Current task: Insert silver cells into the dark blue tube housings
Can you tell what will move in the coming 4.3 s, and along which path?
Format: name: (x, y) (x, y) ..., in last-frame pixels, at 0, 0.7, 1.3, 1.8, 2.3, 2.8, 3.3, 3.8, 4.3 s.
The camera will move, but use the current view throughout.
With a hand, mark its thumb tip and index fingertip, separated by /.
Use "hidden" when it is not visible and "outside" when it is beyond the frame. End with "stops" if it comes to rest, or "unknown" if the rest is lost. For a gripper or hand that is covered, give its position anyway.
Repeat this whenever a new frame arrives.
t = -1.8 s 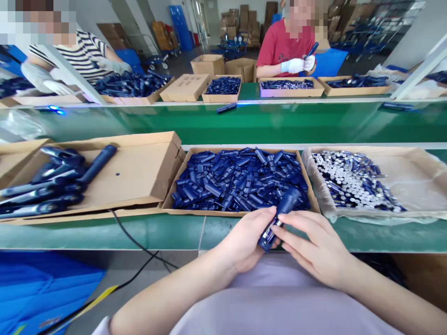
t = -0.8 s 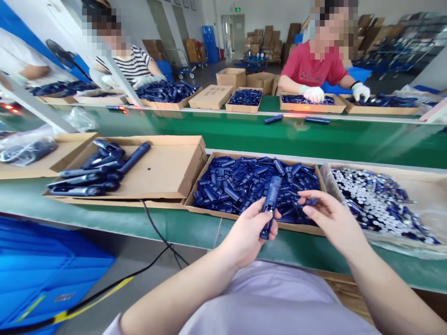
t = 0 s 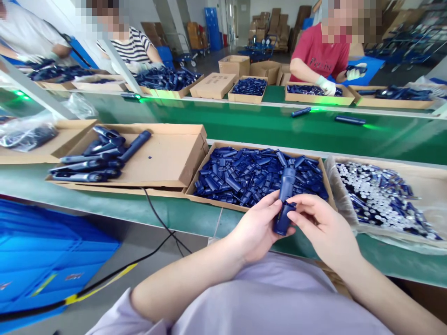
dark blue tube housing: (285, 200) (315, 164) (338, 137) stops
dark blue tube housing: (135, 147) (135, 147) (188, 160) (252, 176) (295, 222) (291, 208) (284, 206) (290, 216) (299, 211)
silver cell: hidden hidden hidden hidden hidden (300, 215) (290, 218) (292, 229) hidden
left hand: (281, 200)/(288, 196) (255, 198)/(253, 179) unknown

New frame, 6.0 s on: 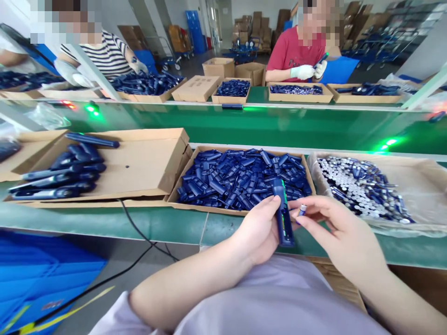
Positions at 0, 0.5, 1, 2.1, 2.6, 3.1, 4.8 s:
dark blue tube housing: (283, 213) (277, 212) (255, 194) (277, 208) (272, 205) (267, 203) (298, 138)
small dark blue battery cover: hidden hidden (275, 162) hidden hidden (275, 208) hidden
silver cell: (302, 211) (275, 226) (253, 208) (266, 232) (262, 225) (259, 220) hidden
left hand: (281, 198)/(292, 199) (273, 197)/(285, 196) (244, 185)/(255, 184) (270, 203)/(278, 202) unknown
right hand: (302, 214)/(298, 205) (284, 238)/(277, 216) (276, 166)/(278, 166) unknown

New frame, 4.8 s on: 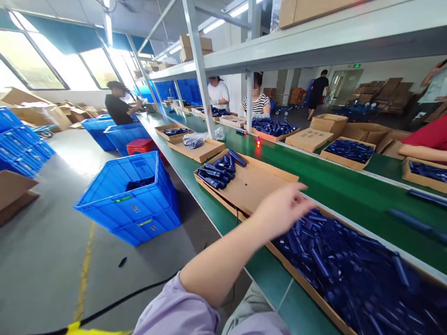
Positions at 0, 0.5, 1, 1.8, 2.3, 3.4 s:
dark blue tube housing: hidden hidden (382, 217) outside outside (395, 301)
left hand: (306, 202)/(300, 193) (242, 162)/(237, 163) (361, 218)/(350, 211) outside (425, 315)/outside (411, 292)/(407, 298)

